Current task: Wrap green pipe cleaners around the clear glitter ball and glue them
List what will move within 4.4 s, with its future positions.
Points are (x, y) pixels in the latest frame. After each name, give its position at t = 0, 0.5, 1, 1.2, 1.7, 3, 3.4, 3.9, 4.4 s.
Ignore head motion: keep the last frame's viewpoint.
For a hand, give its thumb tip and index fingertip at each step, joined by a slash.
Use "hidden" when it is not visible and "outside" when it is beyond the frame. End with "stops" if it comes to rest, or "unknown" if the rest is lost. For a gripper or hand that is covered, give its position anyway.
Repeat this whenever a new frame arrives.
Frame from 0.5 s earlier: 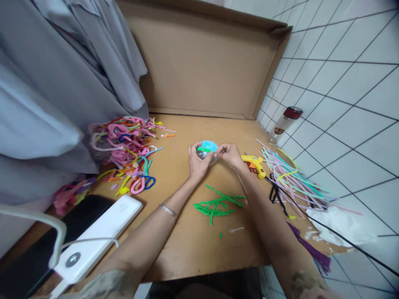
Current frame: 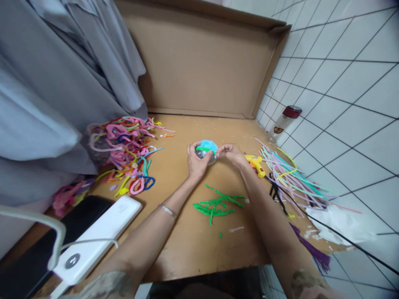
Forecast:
green pipe cleaner: (204, 149) (204, 149) (203, 148) (202, 148) (202, 148) (197, 148) stops
left hand: (210, 152)/(200, 144) (209, 151)/(200, 144) (207, 150)/(198, 144) (207, 150)/(198, 143) (212, 153)/(198, 142) (203, 147)/(192, 144) (204, 147)/(190, 143) stops
right hand: (214, 155)/(218, 154) (217, 157)/(217, 156) (213, 155)/(217, 149) (212, 156)/(216, 147) (212, 155)/(216, 147) (214, 147)/(210, 147) (209, 151)/(205, 150) (208, 151)/(209, 152) (208, 153)/(208, 155)

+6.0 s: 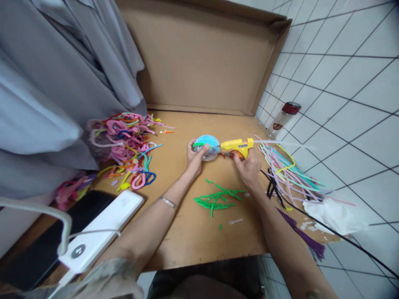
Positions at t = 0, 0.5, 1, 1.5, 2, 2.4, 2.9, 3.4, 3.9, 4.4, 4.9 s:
yellow hot glue gun: (239, 146) (237, 147) (237, 147) (236, 147) (236, 147) (236, 147) (237, 147) (237, 147) (237, 146) (244, 146) (249, 152)
right hand: (236, 154)/(243, 152) (235, 155)/(240, 153) (236, 155)/(240, 153) (237, 155)/(239, 153) (238, 155)/(239, 153) (237, 155)/(239, 153) (238, 154)/(239, 152) (238, 154)/(240, 152) (238, 155)/(240, 151) (243, 152)/(247, 151) (247, 158)/(254, 158)

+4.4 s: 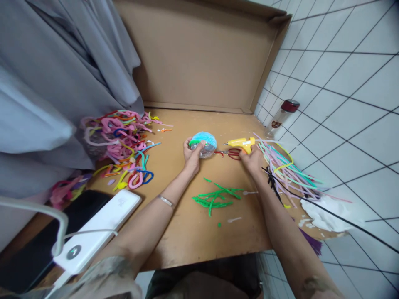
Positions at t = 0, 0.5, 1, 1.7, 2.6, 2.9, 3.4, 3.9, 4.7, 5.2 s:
yellow hot glue gun: (243, 144) (248, 150) (247, 149) (250, 152) (252, 156) stops
left hand: (203, 142)/(192, 137) (202, 141)/(190, 137) (203, 141)/(191, 137) (203, 141)/(191, 136) (208, 144)/(196, 137) stops
right hand: (241, 150)/(246, 150) (246, 156)/(253, 156) (246, 156)/(255, 153) (249, 155)/(257, 157) (215, 145)/(215, 140) (214, 146)/(217, 140) (216, 147)/(214, 147) stops

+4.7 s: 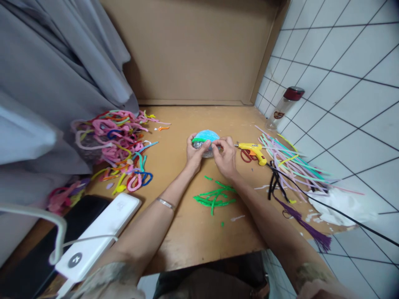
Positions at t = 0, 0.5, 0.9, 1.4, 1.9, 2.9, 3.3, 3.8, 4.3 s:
right hand: (213, 145)/(211, 146) (213, 145)/(212, 147) (215, 145)/(214, 147) (216, 146)/(215, 148) (216, 146)/(216, 148) (215, 141)/(214, 138) (212, 143)/(215, 139) stops

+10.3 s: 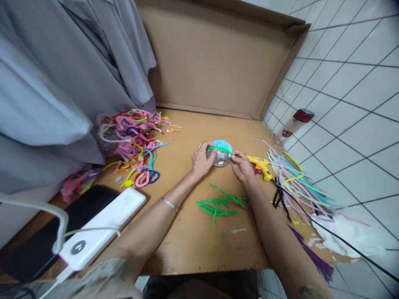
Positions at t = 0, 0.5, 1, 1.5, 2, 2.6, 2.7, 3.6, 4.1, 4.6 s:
left hand: (215, 150)/(214, 146) (213, 149)/(213, 148) (211, 148)/(211, 150) (210, 149)/(209, 152) (210, 150)/(206, 152) (209, 151)/(203, 149) (209, 151)/(203, 149) unknown

